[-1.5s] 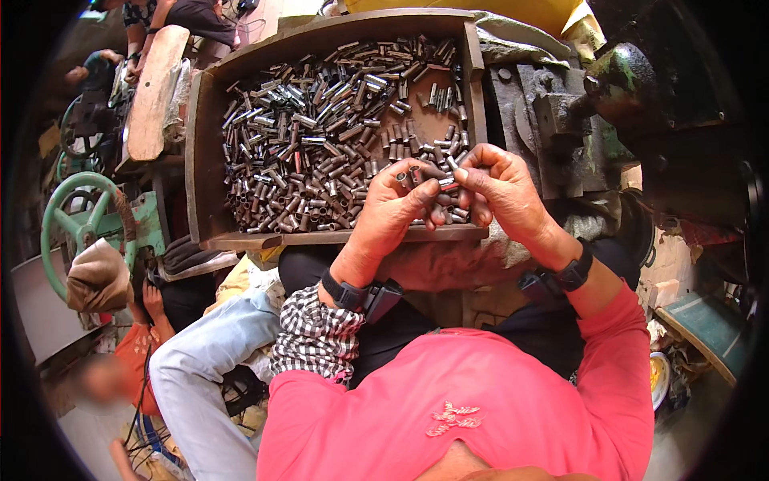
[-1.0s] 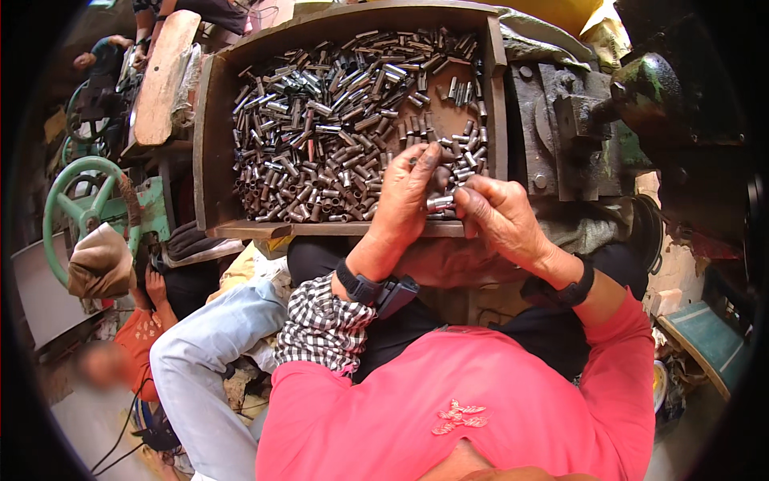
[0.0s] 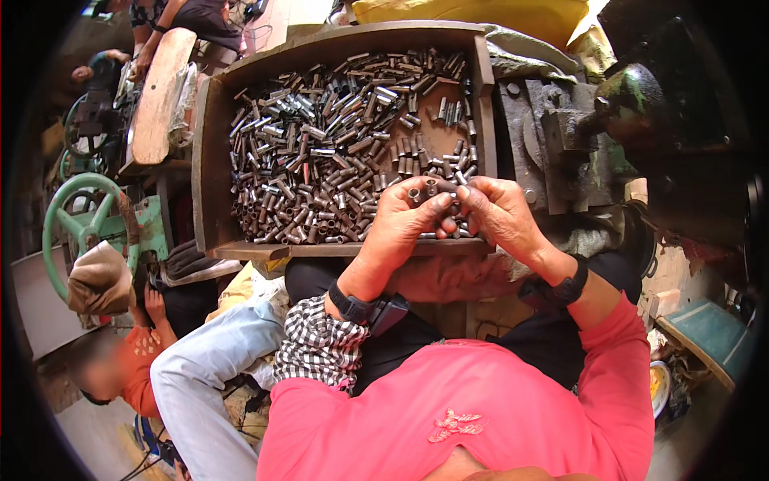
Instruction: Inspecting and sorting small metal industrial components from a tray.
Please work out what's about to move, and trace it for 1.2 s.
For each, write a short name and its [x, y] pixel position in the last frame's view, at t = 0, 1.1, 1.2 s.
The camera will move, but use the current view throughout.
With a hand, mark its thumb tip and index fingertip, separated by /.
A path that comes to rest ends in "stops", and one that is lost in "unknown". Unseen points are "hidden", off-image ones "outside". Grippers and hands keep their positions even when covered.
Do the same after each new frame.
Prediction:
bunch of dark metal sleeves: [424, 191] [454, 176] [482, 153]
shiny metal pin: [455, 198] [492, 181] [517, 162]
left hand: [445, 196]/[452, 191] [477, 184]/[476, 176] [506, 163]/[502, 156]
right hand: [463, 192]/[462, 212] [737, 261]/[746, 254] [726, 236]/[734, 229]

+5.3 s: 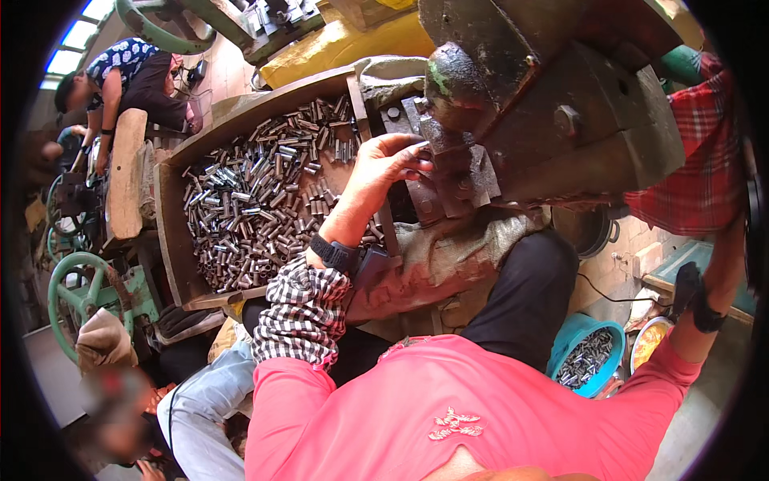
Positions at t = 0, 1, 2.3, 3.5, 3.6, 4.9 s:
press handwheel with red plaid cloth: [703, 108] [682, 108] hidden hidden hidden hidden
left hand: [418, 146]/[422, 141] [340, 233]/[333, 224] [327, 222]/[319, 219] [319, 216]/[330, 207] [320, 216]/[331, 208] [321, 218]/[327, 214]

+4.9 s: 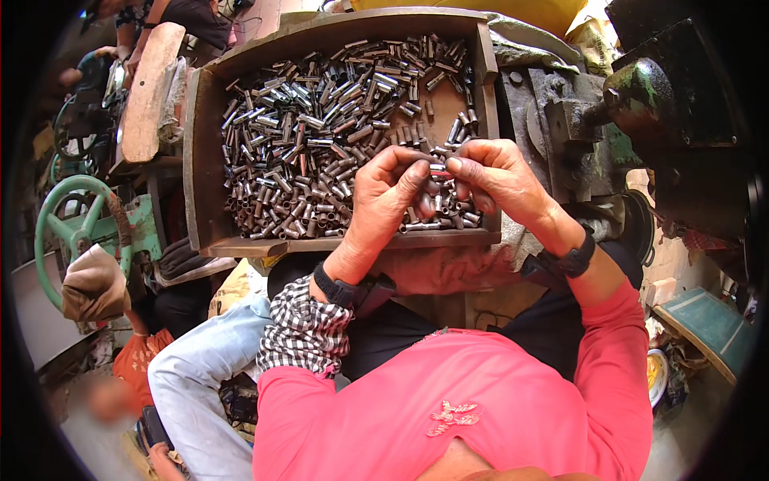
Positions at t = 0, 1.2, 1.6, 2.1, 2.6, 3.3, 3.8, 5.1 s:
shiny metal pin: [440, 170] [440, 166] [441, 167] [442, 172] [440, 209] hidden hidden hidden
bunch of dark metal sleeves: [416, 161] [417, 161] [418, 162] [419, 171] [427, 199] [390, 169] hidden [417, 150]
left hand: [430, 169]/[432, 166] [416, 163]/[424, 158] [418, 164]/[427, 161] [425, 169]/[429, 167] [451, 239]/[452, 209] [397, 174]/[398, 159] [420, 181]/[414, 170] [422, 160]/[430, 156]
right hand: [455, 164]/[457, 181] [457, 159]/[455, 177] [458, 159]/[455, 178] [456, 163]/[457, 180] [453, 213]/[460, 222] [454, 128]/[451, 122] [467, 162]/[476, 152] [463, 168]/[447, 157]

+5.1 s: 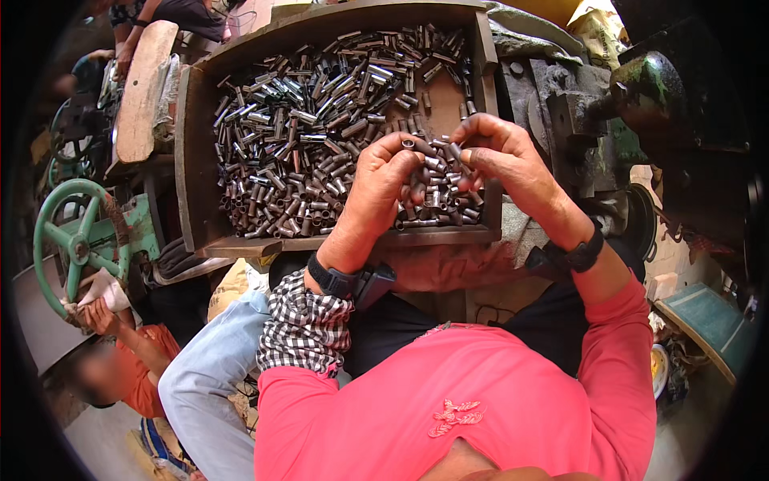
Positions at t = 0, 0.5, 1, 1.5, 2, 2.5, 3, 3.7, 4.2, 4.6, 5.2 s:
bunch of dark metal sleeves: [413, 144] [410, 144] [413, 146] [433, 159] [389, 143] [367, 152] hidden hidden hidden hidden [391, 152]
left hand: [419, 155]/[427, 151] [417, 147]/[425, 143] [421, 146]/[427, 145] [445, 169]/[447, 161] [396, 149]/[407, 139] [378, 157]/[378, 145] [401, 175]/[387, 169] [400, 171]/[394, 169] [415, 167]/[402, 161] [407, 162]/[402, 161] [403, 160]/[409, 154]
right hand: [461, 163]/[444, 151] [467, 138]/[466, 140] [462, 142]/[461, 145] [457, 151]/[464, 155] [452, 110]/[453, 105] [447, 100]/[447, 94] [458, 185]/[455, 174] [458, 186]/[452, 176] [458, 188]/[452, 178] [456, 187]/[450, 178] [459, 174]/[458, 168]

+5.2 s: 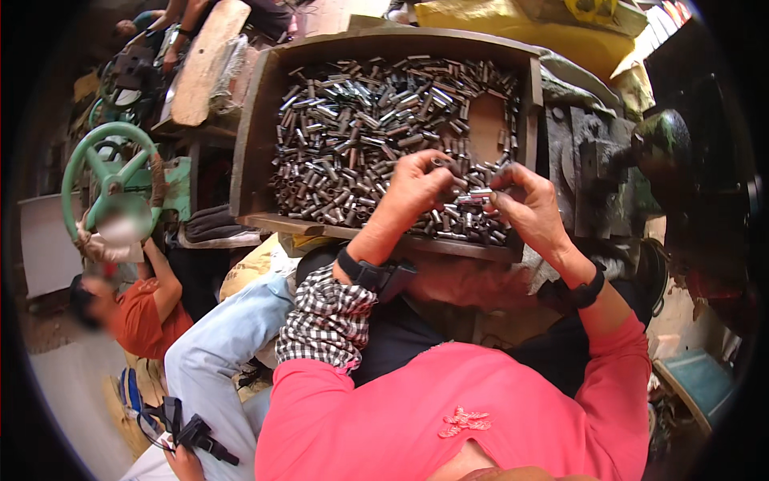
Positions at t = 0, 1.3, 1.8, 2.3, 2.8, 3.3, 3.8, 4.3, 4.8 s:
bunch of dark metal sleeves: [442, 165] [436, 175] [433, 177] [432, 180] [435, 185] [439, 190] [435, 191] [293, 260] [295, 249]
shiny metal pin: [479, 194] [472, 189] [470, 189] [469, 191] [466, 196] [464, 203] [459, 203] [311, 247] [309, 235]
left hand: [451, 174]/[457, 170] [452, 182]/[455, 180] [449, 182]/[450, 181] [447, 189]/[450, 182] [453, 195]/[456, 188] [453, 203]/[457, 196] [449, 201]/[454, 195] [304, 257]/[304, 247] [304, 244]/[305, 233]
right hand: [498, 196]/[497, 190] [491, 188]/[491, 183] [490, 189]/[490, 184] [489, 189]/[489, 184] [485, 193]/[486, 186] [474, 206]/[476, 197] [470, 205]/[469, 199] [522, 167]/[527, 153] [536, 137]/[540, 123]

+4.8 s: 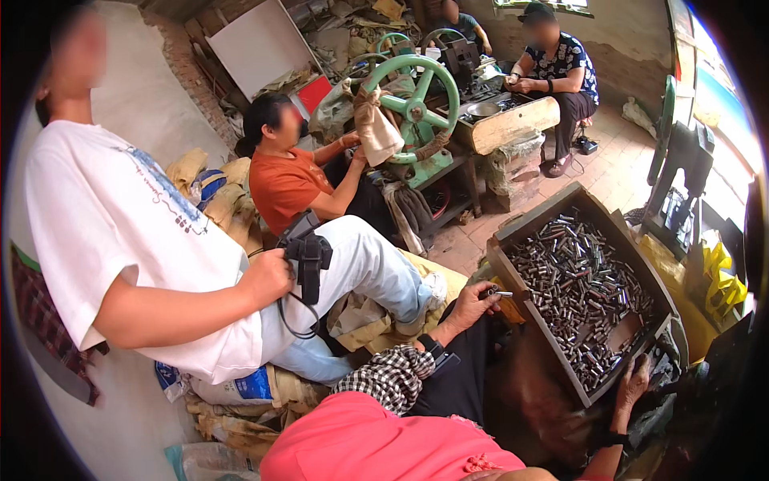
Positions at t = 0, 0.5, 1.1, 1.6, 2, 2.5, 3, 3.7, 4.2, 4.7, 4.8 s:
bunch of dark metal sleeves: [488, 292] [504, 298] [501, 297] [501, 296] [505, 296] [501, 296] [489, 297] stops
shiny metal pin: [505, 295] [523, 299] [520, 298] [520, 298] [523, 299] [519, 299] [505, 298] stops
left hand: [499, 296]/[501, 291] [515, 301]/[516, 293] [514, 299]/[516, 295] [513, 299]/[514, 294] [516, 299]/[518, 295] [512, 300]/[513, 296] [501, 299]/[501, 292] stops
right hand: [635, 362]/[643, 357] [648, 364]/[661, 356] [645, 365]/[658, 356] [643, 364]/[659, 355] [642, 366]/[656, 356] stops

